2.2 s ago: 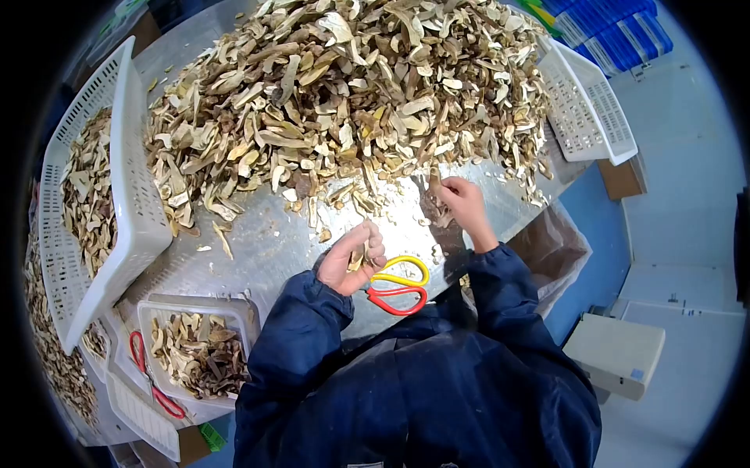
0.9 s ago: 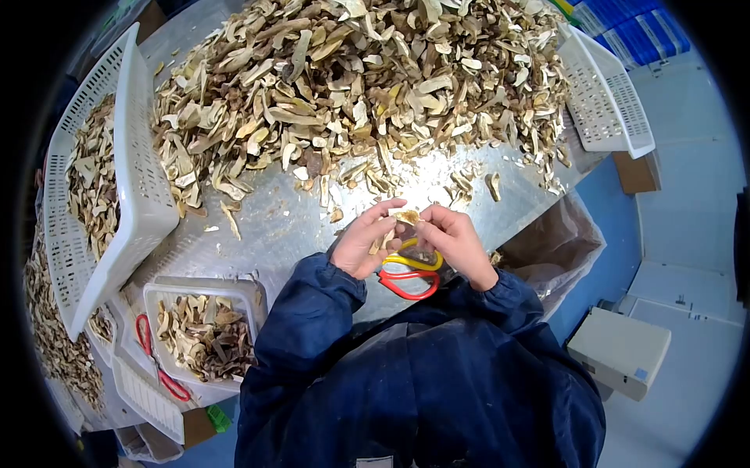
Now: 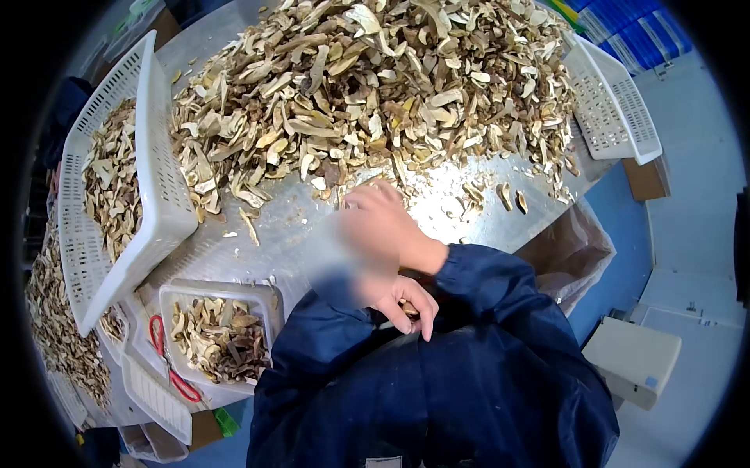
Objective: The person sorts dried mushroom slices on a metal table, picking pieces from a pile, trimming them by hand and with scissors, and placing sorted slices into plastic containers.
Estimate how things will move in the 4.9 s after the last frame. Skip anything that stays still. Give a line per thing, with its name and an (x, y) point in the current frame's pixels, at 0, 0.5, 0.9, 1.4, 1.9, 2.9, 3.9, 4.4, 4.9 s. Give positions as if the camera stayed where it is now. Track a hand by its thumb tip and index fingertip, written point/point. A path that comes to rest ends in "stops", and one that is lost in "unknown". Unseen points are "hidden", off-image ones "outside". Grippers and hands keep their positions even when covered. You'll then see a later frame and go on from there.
handful of long dried mushroom slices: (408, 309) (414, 285) (385, 241) (383, 240) (381, 239) (387, 229) (376, 229) stops
left hand: (405, 339)/(421, 340) (419, 305)/(432, 302) (385, 215)/(392, 204) (386, 216)/(391, 204) (381, 213)/(386, 201) (382, 210)/(389, 191) (360, 209)/(372, 192) (364, 207)/(373, 190) (366, 206)/(377, 189)
right hand: (352, 237)/(350, 220) (483, 206)/(489, 204) (547, 195)/(548, 190) (459, 130)/(442, 103) (465, 175)/(462, 162) (451, 205)/(451, 206) (428, 194)/(432, 192) (435, 196)/(439, 196) (425, 169)/(427, 154)

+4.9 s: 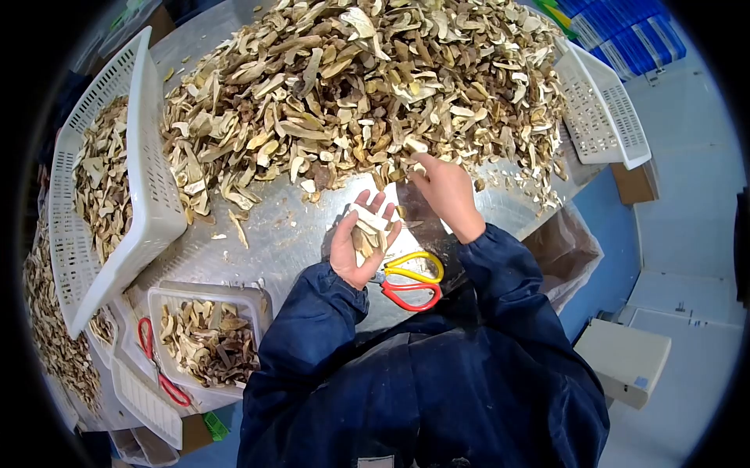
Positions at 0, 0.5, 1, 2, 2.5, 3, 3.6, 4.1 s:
left hand: (356, 209)/(366, 192) (358, 211)/(370, 192) (356, 212)/(367, 192) (380, 220)/(381, 213) (376, 219)/(382, 213) (377, 222)/(387, 210) (392, 228)/(391, 216) (396, 230)/(395, 219)
right hand: (415, 173)/(417, 158) (410, 198)/(405, 192) (405, 209)/(405, 202) (401, 220)/(403, 227) (408, 219)/(408, 216) (401, 227)/(404, 213) (412, 233)/(409, 220) (410, 230)/(409, 227)

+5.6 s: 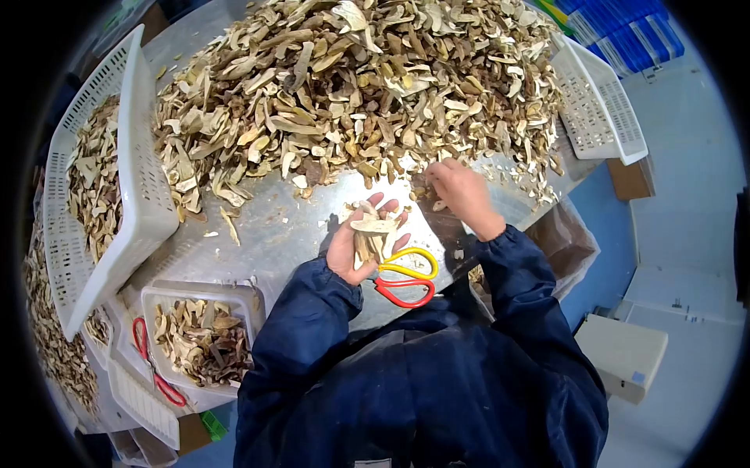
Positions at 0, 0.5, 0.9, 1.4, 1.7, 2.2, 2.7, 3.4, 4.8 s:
handful of long dried mushroom slices: (371, 234) (373, 233) (373, 233) (372, 238) (370, 237) (367, 233) (353, 230) (171, 391) (187, 378)
pale curved dried mushroom slice: hidden hidden hidden hidden hidden (457, 191) (447, 205) (451, 196) (462, 211)
left hand: (355, 205)/(378, 195) (356, 206)/(380, 196) (365, 208)/(385, 197) (376, 218)/(386, 213) (369, 213)/(379, 208) (350, 210)/(367, 199) (334, 207)/(347, 192) (156, 406)/(144, 381) (186, 372)/(188, 352)
right hand: (438, 178)/(433, 169) (445, 180)/(441, 171) (404, 222)/(402, 221) (399, 224)/(397, 228) (443, 169)/(420, 171) (462, 192)/(458, 182) (457, 212)/(446, 202) (447, 198)/(441, 197) (473, 213)/(455, 205)

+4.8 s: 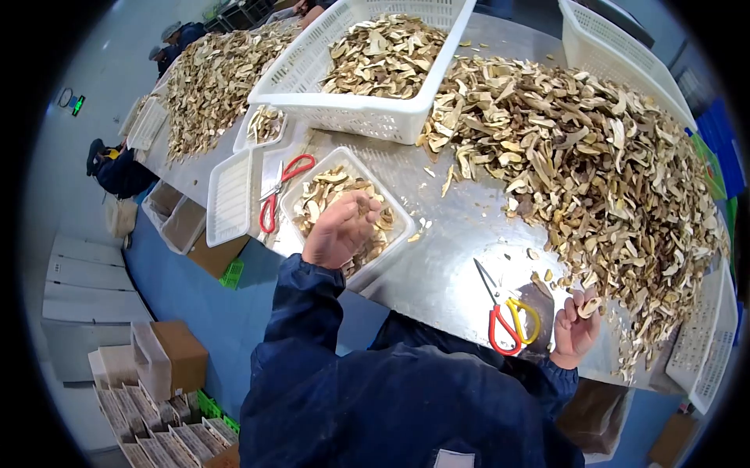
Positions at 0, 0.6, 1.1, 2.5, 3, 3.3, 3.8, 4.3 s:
shallow white plastic tray: (347, 216) (345, 217) (322, 229) (656, 199) hidden hidden (672, 127) (348, 237)
pale curved dried mushroom slice: (591, 307) (594, 312) (575, 305) hidden hidden hidden hidden hidden
left hand: (355, 206)/(368, 201) (319, 241)/(296, 228) (283, 271)/(288, 261) (641, 198)/(642, 189) (647, 230)/(646, 230) (557, 197)/(564, 194) (585, 311)/(589, 262) (377, 297)/(404, 299)
right hand: (596, 313)/(590, 300) (601, 318)/(593, 309) (586, 305)/(574, 298) (697, 301)/(692, 278) (726, 341)/(726, 328) (721, 350)/(724, 342) (717, 268)/(710, 241) (516, 318)/(507, 303)

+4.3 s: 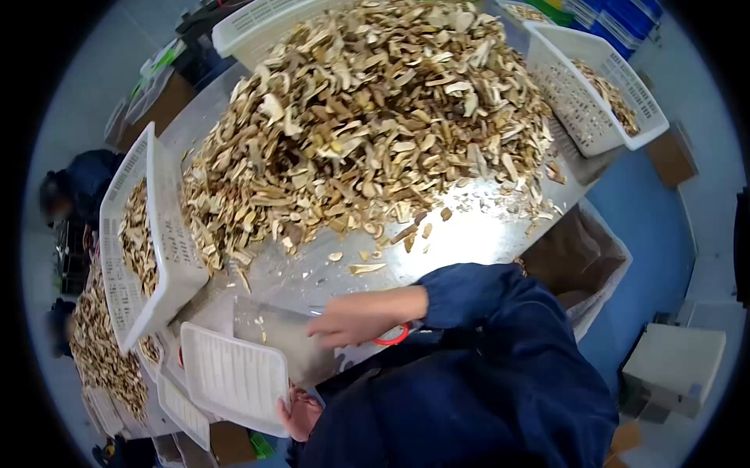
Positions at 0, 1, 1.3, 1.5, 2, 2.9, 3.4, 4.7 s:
shallow white plastic tray: (236, 377) (229, 343) stops
handful of small dried mushroom pieces: hidden (379, 283) (369, 257) (366, 254) (355, 289) (353, 283) (352, 278) (377, 255)
left hand: (276, 399)/(290, 384) (364, 268)/(394, 262) (356, 261)/(374, 244) (356, 260)/(370, 239) (362, 275)/(364, 285) (357, 275)/(364, 274) (345, 260)/(366, 243) (378, 267)/(374, 246)
right hand: (325, 344)/(316, 336) (419, 233)/(419, 229) (421, 219)/(419, 215) (413, 227)/(412, 226) (415, 244)/(419, 243) (401, 238)/(405, 240) (386, 245)/(377, 247) (511, 235)/(512, 234)

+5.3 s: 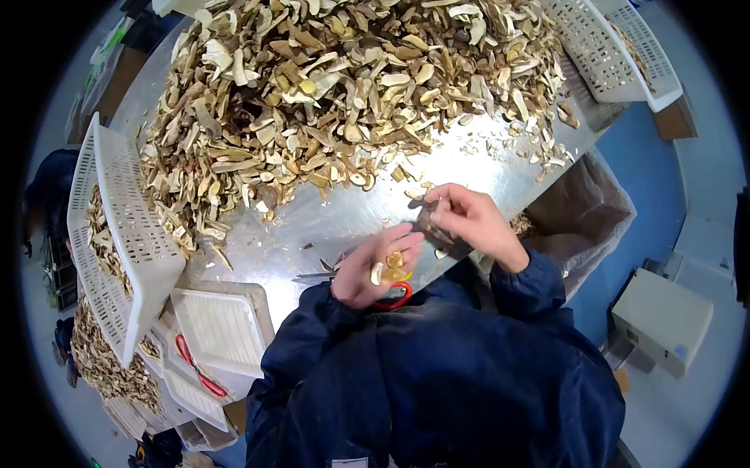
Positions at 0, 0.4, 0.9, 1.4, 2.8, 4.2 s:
handful of small dried mushroom pieces: (389, 268) (386, 269) (371, 265) (360, 266) (335, 258) (334, 268)
left hand: (388, 243)/(405, 227) (385, 247)/(402, 244) (354, 232)/(383, 221) (332, 230)/(363, 225) (348, 257)/(349, 252) (315, 240)/(329, 235)
right hand: (435, 217)/(431, 210) (428, 252)/(422, 239) (444, 204)/(444, 190) (366, 224)/(365, 210) (353, 255)/(358, 257) (360, 176)/(370, 169)

